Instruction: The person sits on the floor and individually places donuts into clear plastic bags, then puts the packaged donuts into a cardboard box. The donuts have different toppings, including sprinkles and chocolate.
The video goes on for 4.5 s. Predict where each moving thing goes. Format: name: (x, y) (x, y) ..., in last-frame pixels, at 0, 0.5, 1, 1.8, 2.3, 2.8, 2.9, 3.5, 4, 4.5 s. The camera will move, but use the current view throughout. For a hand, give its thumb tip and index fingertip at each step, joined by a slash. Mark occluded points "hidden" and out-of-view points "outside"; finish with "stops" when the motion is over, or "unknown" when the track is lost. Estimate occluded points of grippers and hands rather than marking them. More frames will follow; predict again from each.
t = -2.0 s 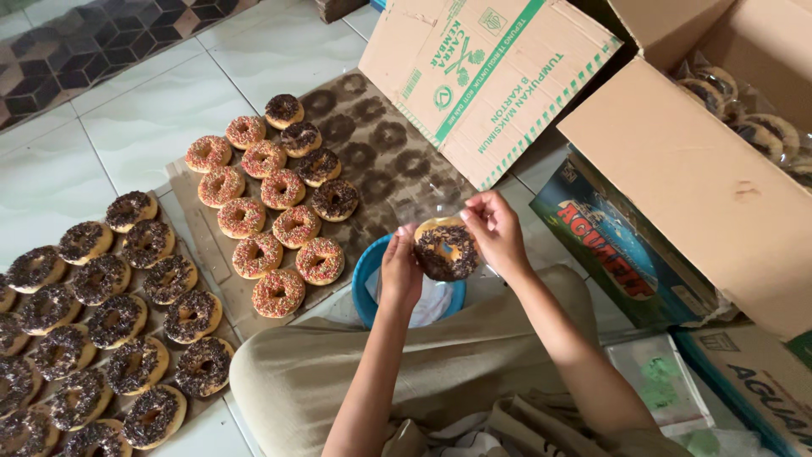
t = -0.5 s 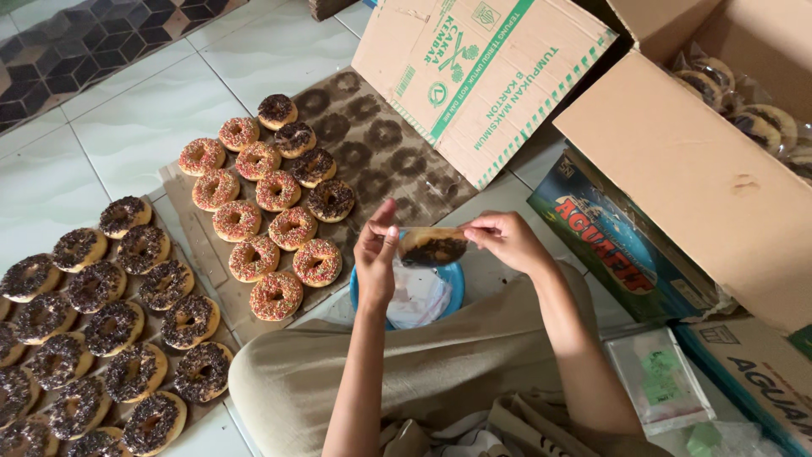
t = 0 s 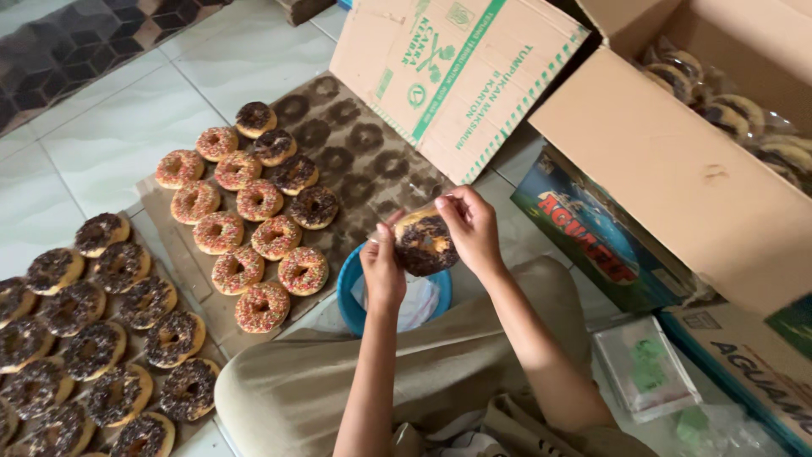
chocolate donut in clear bag: (425, 242) (463, 183) (796, 15) (660, 72) (644, 90) hidden hidden hidden hidden hidden
clear plastic bag: hidden hidden hidden hidden hidden hidden hidden (401, 273) (401, 264) (418, 284)
left hand: (381, 229)/(403, 215) (406, 175)/(413, 159) (679, 202)/(729, 143) (648, 204)/(668, 187) (590, 241)/(590, 198) (399, 294)/(378, 279) (401, 293)/(380, 278) (387, 266)/(383, 268) (398, 270)/(366, 246) (394, 255)/(396, 262)
right hand: (439, 201)/(441, 204) (460, 208)/(461, 194) outside/(811, 3) (653, 87)/(678, 85) (640, 106)/(634, 87) (590, 39)/(587, 47) (545, 82)/(544, 86) (429, 259)/(440, 244) (428, 267)/(422, 259) (438, 258)/(429, 254)

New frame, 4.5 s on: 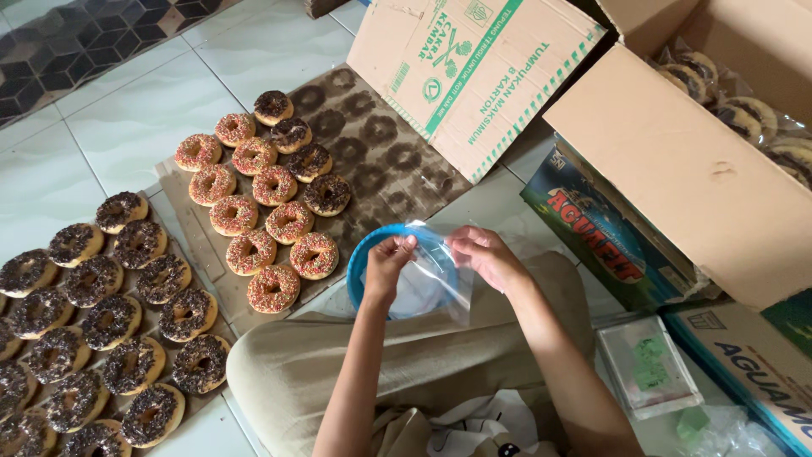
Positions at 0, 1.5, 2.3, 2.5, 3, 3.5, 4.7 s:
chocolate sprinkle donut: (327, 194) (327, 194) (327, 194) (327, 194) (356, 190) (439, 201) (449, 219)
clear plastic bag: (438, 270) (424, 246) (297, 205) (303, 208) (317, 219) (362, 187) (431, 204)
left hand: (414, 242)/(416, 249) (378, 234)/(408, 224) (269, 200)/(286, 193) (273, 203)/(291, 198) (290, 213)/(308, 207) (327, 191)/(347, 187) (419, 213)/(420, 196)
right hand: (458, 244)/(449, 241) (428, 253)/(407, 226) (424, 208)/(431, 184) (365, 219)/(370, 172) (356, 212)/(379, 161) (447, 219)/(486, 171) (448, 251)/(499, 202)

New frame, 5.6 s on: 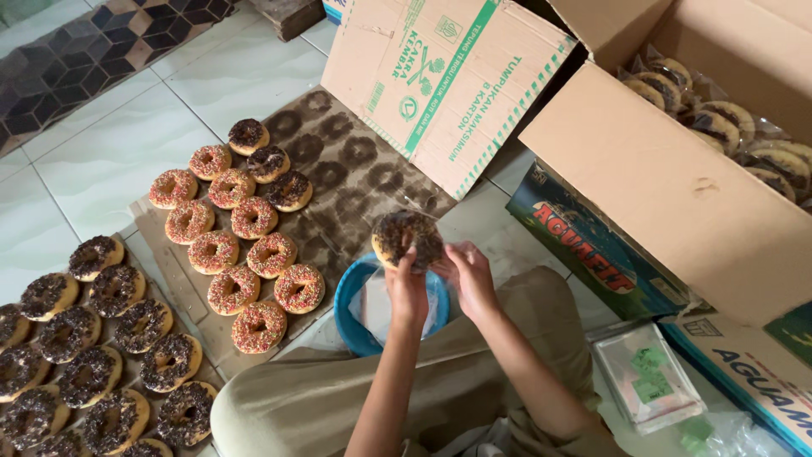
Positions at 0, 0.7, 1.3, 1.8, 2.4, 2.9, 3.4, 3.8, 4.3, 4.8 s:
chocolate sprinkle donut: (406, 240) (401, 240) (394, 254) (376, 272) (439, 291) (478, 296) (493, 278) (488, 275) (503, 273) (478, 247)
clear plastic bag: (409, 242) (401, 240) (394, 258) (378, 272) (439, 287) (474, 288) (489, 273) (482, 268) (498, 267) (476, 241)
left hand: (410, 252)/(395, 231) (356, 237)/(399, 218) (359, 246)/(402, 231) (340, 263)/(377, 242) (402, 268)/(415, 264) (437, 264)/(442, 263) (448, 249)/(449, 250) (447, 255)/(445, 256) (458, 259)/(452, 230) (436, 235)/(437, 216)
right hand: (457, 244)/(449, 246) (414, 298)/(414, 286) (408, 341)/(416, 344) (462, 268)/(471, 246) (456, 268)/(458, 268) (509, 258)/(500, 257) (523, 270)/(510, 263) (525, 261)/(509, 248) (520, 222)/(515, 219) (539, 190)/(542, 172)

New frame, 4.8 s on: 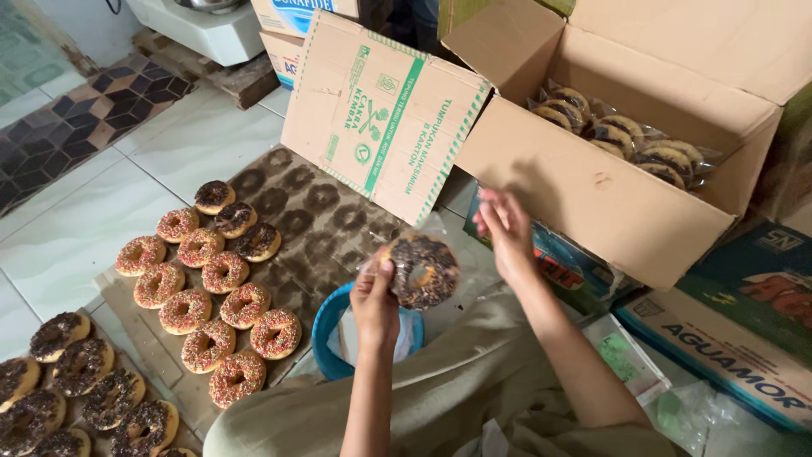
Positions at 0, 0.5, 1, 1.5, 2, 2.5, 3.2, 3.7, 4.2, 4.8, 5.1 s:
chocolate sprinkle donut: (422, 270) (604, 51) hidden hidden hidden hidden hidden hidden hidden hidden hidden
clear plastic bag: (422, 267) (604, 43) hidden hidden hidden hidden hidden hidden hidden hidden hidden
clear plastic bag: hidden hidden hidden hidden hidden (382, 298) (390, 301) (408, 331) (399, 308) (393, 328) (388, 324)
left hand: (385, 264)/(385, 248) (391, 279)/(379, 267) (394, 345)/(389, 336) (375, 351)/(352, 326) (361, 342)/(361, 345) (361, 312)/(360, 308) (380, 324)/(379, 322) (377, 300)/(377, 295) (384, 304)/(392, 323) (392, 282)/(407, 291) (408, 288)/(421, 286)
right hand: (470, 215)/(471, 199) (586, 79)/(613, 54) (553, 133)/(560, 132) (557, 153)/(567, 151) (524, 80)/(549, 83) (396, 296)/(402, 274) (407, 286)/(402, 279) (410, 292)/(402, 292) (423, 283)/(416, 292) (413, 285)/(398, 296) (425, 302)/(394, 325)

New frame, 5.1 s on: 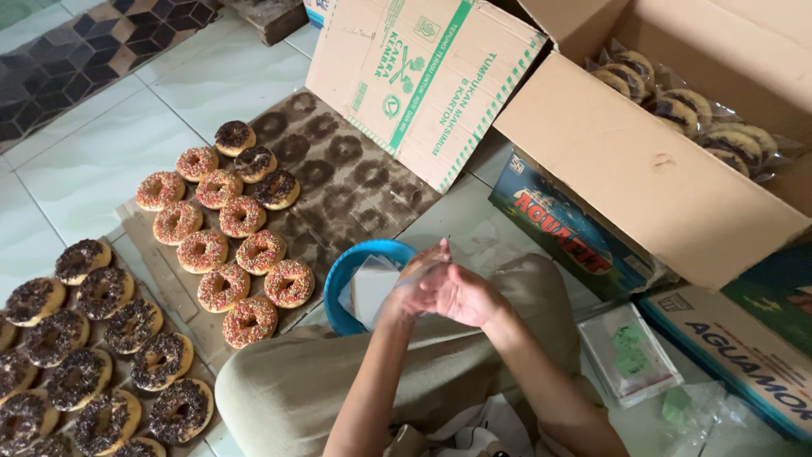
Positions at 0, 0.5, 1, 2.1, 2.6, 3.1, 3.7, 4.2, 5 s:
chocolate sprinkle donut: (277, 189) (277, 189) (277, 189) (277, 189) (323, 166) (351, 182) (348, 190) (392, 219) (401, 255)
clear plastic bag: (416, 284) (402, 282) (428, 272) (330, 224) (325, 228) (322, 235) (325, 233) (337, 218) (379, 241)
left hand: (437, 250)/(450, 250) (440, 269)/(450, 259) (380, 249)/(402, 235) (289, 211)/(303, 209) (283, 218)/(297, 213) (282, 224)/(295, 221) (285, 221)/(299, 221) (298, 224)/(307, 222) (370, 244)/(352, 230)
right hand: (459, 265)/(426, 286) (470, 273)/(399, 272) (413, 296)/(411, 249) (328, 217)/(335, 169) (330, 206)/(348, 155) (365, 222)/(382, 172) (361, 223)/(377, 175) (414, 237)/(434, 208) (406, 293)/(436, 231)

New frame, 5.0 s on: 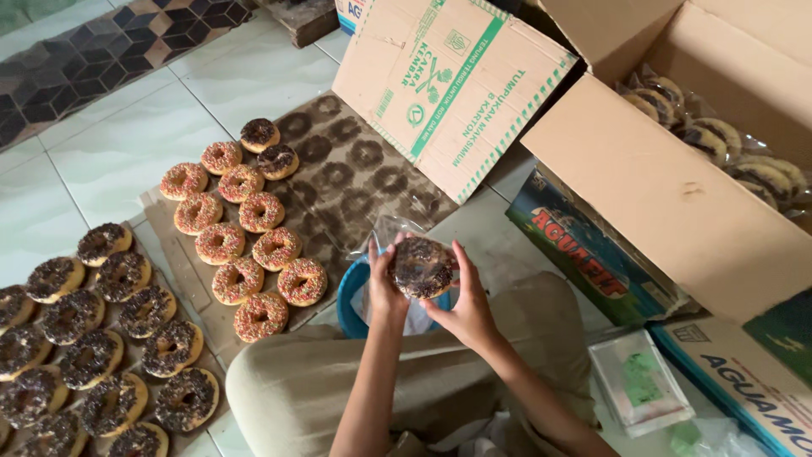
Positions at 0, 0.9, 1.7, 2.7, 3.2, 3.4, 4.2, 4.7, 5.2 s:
chocolate sprinkle donut: (422, 267) (447, 248) (419, 243) (426, 249) (408, 245) (410, 250) (468, 277) (453, 267) (456, 262)
clear plastic bag: (400, 249) (448, 264) (424, 252) (424, 249) (410, 245) (411, 251) (465, 269) (447, 255) (453, 260)
left hand: (390, 251)/(373, 235) (438, 256)/(440, 241) (425, 256)/(417, 240) (388, 237)/(428, 230) (375, 244)/(413, 232) (382, 247)/(414, 234) (435, 260)/(441, 258) (412, 235)/(417, 240) (413, 233)/(413, 233)
right hand: (423, 302)/(457, 243) (443, 279)/(492, 233) (470, 255)/(464, 257) (426, 304)/(430, 304) (495, 289)/(500, 277) (475, 278)/(478, 266) (483, 243)/(487, 244) (488, 258)/(484, 256) (492, 251)/(477, 235)

